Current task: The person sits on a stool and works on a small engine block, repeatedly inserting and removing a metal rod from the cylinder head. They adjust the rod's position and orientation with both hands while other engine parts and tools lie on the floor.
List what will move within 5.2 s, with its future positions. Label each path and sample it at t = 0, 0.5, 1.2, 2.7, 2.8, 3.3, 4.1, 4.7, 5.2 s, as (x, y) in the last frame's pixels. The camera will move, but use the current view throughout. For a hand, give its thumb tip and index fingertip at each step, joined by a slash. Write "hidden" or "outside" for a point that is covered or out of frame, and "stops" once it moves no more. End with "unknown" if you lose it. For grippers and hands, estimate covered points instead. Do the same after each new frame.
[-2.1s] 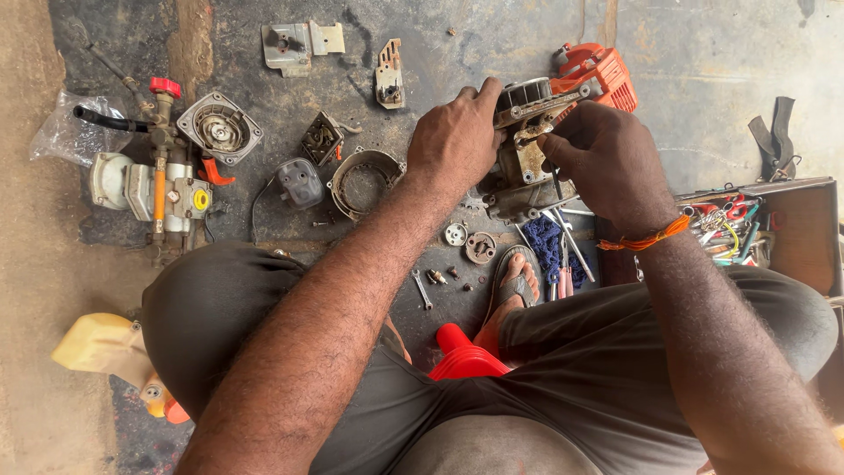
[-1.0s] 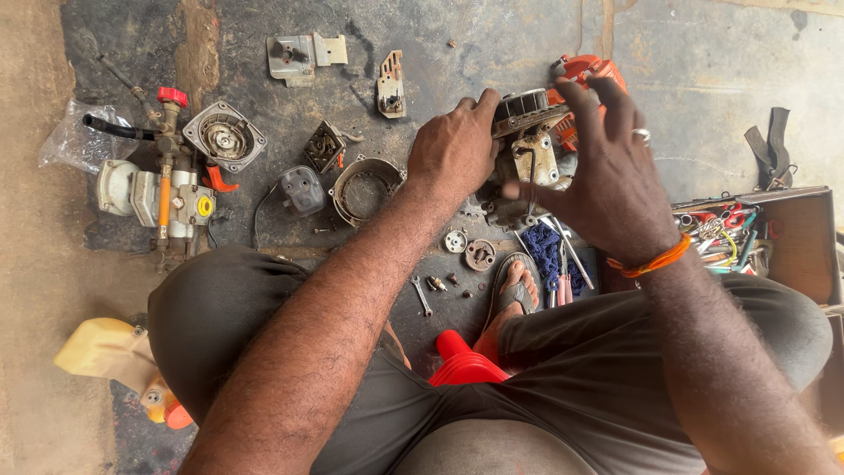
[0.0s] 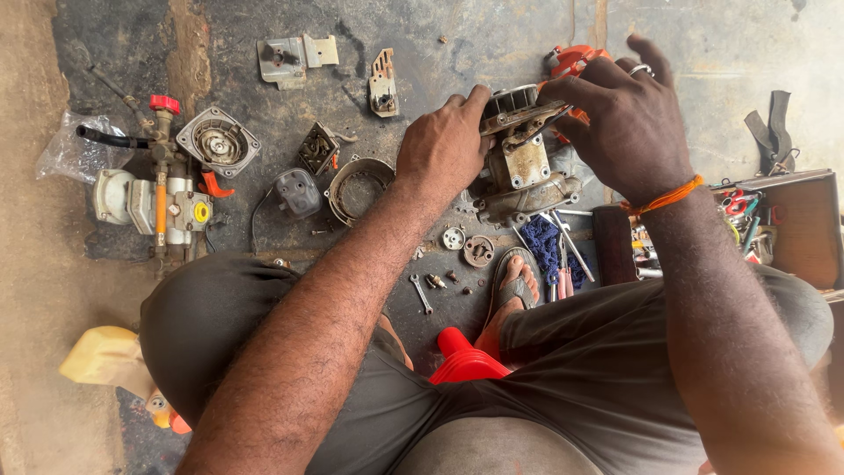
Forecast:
L-shaped metal rod (hex key): (542, 124) (528, 128) (542, 173) (531, 167) (531, 164) (539, 140) (530, 126) (545, 170) (537, 173)
right hand: (550, 124)/(550, 96) (531, 144)/(530, 127) (540, 134)/(541, 146) (523, 183)/(569, 60) (525, 218)/(556, 76) (552, 157)/(547, 94) (538, 146)/(534, 133) (542, 133)/(550, 142) (533, 131)/(552, 144)

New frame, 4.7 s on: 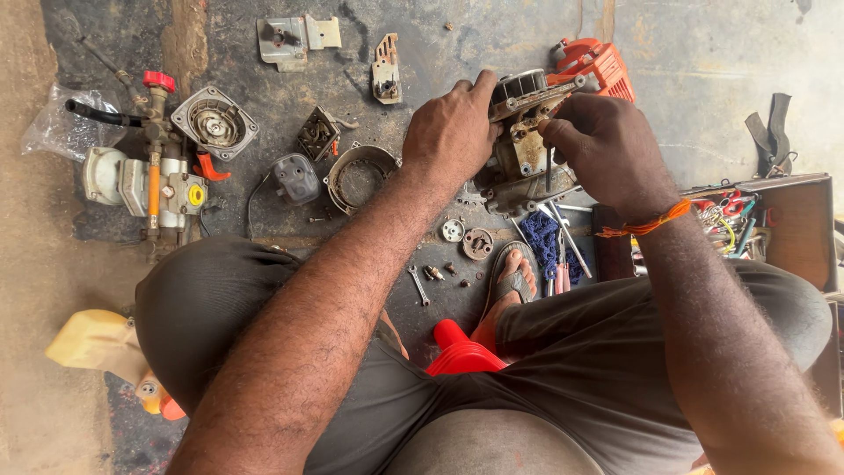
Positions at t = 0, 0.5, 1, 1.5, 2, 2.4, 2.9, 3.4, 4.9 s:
L-shaped metal rod (hex key): (549, 164) (540, 166) (538, 173) (535, 155) (543, 133) (546, 117) (529, 118) (569, 148) (536, 163)
right hand: (547, 126)/(555, 135) (538, 124)/(557, 138) (529, 133)/(547, 141) (524, 207)/(564, 73) (555, 148)/(554, 82) (557, 137)/(566, 84) (544, 125)/(532, 126) (558, 110)/(568, 104) (515, 176)/(562, 131)

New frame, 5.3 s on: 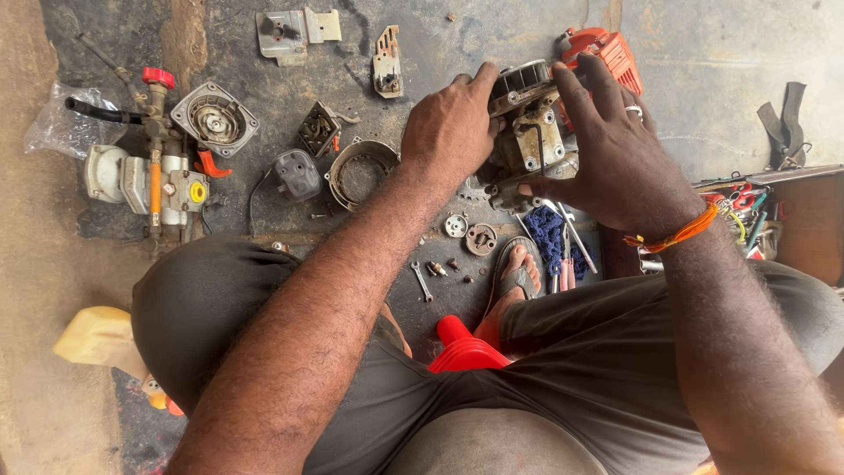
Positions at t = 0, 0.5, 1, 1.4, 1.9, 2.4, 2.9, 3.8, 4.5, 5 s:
L-shaped metal rod (hex key): (541, 149) (551, 111) (540, 120) (591, 121) (543, 165) (531, 161) (538, 164) (554, 110) (559, 136) (542, 164)
right hand: (530, 196)/(562, 63) (557, 106)/(560, 77) (546, 137)/(549, 120) (604, 83)/(613, 77) (543, 122)/(559, 135) (534, 123)/(552, 135) (527, 133)/(554, 129) (563, 128)/(567, 64) (553, 124)/(564, 121) (543, 119)/(551, 132)

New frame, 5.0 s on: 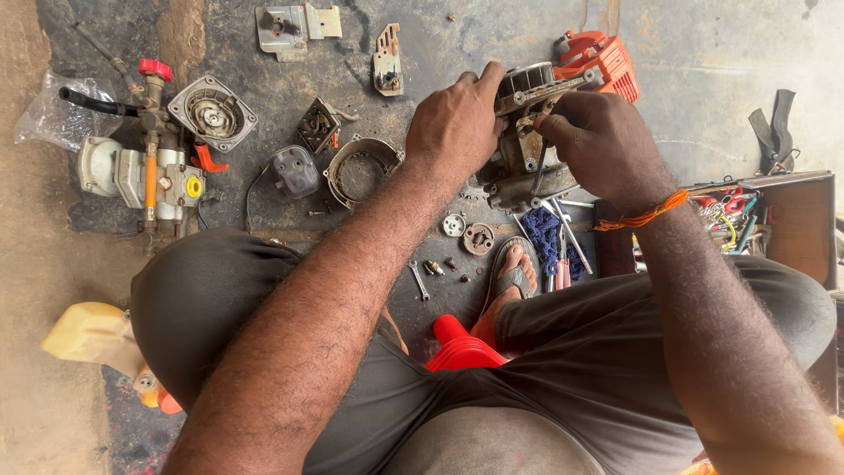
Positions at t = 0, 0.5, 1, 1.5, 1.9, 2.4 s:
L-shaped metal rod (hex key): (541, 164) (541, 168) (540, 149) (547, 115) (537, 118) (567, 143)
right hand: (543, 120)/(550, 133) (532, 127)/(547, 130) (527, 198)/(563, 68) (560, 102)/(563, 72) (538, 133)/(534, 114) (556, 126)/(554, 106)

